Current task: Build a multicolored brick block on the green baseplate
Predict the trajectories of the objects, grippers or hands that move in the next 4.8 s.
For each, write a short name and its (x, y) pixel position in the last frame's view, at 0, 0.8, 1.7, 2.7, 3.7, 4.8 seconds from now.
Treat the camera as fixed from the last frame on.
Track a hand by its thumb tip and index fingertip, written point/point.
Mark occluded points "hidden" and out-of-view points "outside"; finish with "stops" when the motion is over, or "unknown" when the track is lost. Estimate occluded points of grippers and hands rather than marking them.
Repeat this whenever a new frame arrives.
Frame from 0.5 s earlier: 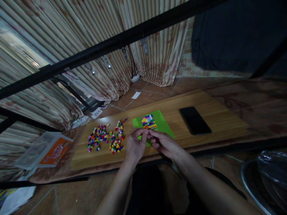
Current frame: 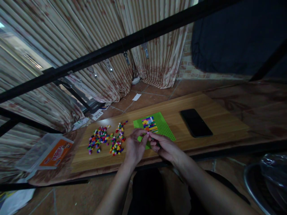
dark green brick: hidden hidden hidden (151, 136) (141, 124) (145, 124)
left hand: (148, 134)/(150, 134) (144, 124)/(145, 125) (145, 127)/(145, 127) (149, 139)/(152, 135) (141, 127)/(142, 128) (144, 124)/(144, 124)
right hand: (149, 133)/(149, 135) (151, 132)/(149, 133) (151, 132)/(149, 134) (156, 129)/(149, 131) (155, 132)/(150, 133) (154, 132)/(150, 132)

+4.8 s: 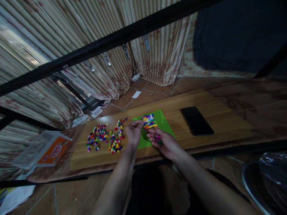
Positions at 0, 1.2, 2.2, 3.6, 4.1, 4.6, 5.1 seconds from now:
magenta brick: (158, 137) (158, 137) (153, 133) hidden hidden hidden hidden
magenta brick: (157, 140) (157, 140) (157, 140) hidden (158, 138) (153, 130) (147, 122)
right hand: (154, 130)/(150, 130) (156, 128)/(150, 130) (159, 127)/(154, 130) (158, 129)/(155, 130) (160, 126)/(153, 127) (160, 124)/(151, 128) (158, 128)/(153, 130)

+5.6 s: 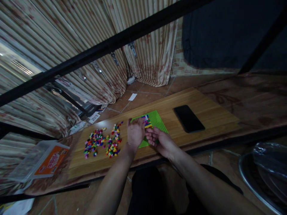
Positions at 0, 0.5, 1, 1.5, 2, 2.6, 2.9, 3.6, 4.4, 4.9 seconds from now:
green brick: (157, 142) (157, 142) (157, 142) (156, 142) (156, 142) (155, 141) (155, 140) (143, 136) (146, 133) (144, 127)
left hand: (144, 122)/(145, 122) (144, 123)/(146, 124) (144, 122)/(147, 123) (142, 124)/(145, 122) (143, 125)/(147, 121) (143, 134)/(145, 131) (154, 144)/(154, 141) (142, 137)/(145, 135) (145, 135)/(147, 134) (144, 128)/(145, 128)
right hand: (153, 128)/(148, 130) (152, 129)/(147, 130) (151, 130)/(147, 130) (150, 130)/(147, 130) (151, 130)/(147, 131) (156, 124)/(146, 127) (157, 122)/(145, 127) (151, 128)/(145, 132) (145, 131)/(146, 134) (147, 129)/(146, 133)

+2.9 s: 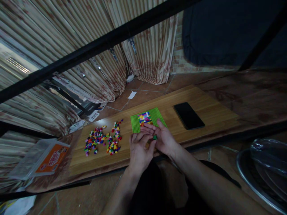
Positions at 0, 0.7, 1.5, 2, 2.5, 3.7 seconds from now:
green brick: (155, 137) (143, 133) (146, 130) (144, 125) (143, 119) hidden
left hand: (154, 141)/(154, 138) (143, 134)/(145, 132) (145, 132)/(147, 131) (144, 126)/(145, 126) (143, 120)/(145, 120) (144, 118)/(142, 118)
right hand: (157, 120)/(145, 125) (151, 125)/(145, 129) (146, 128)/(146, 132) stops

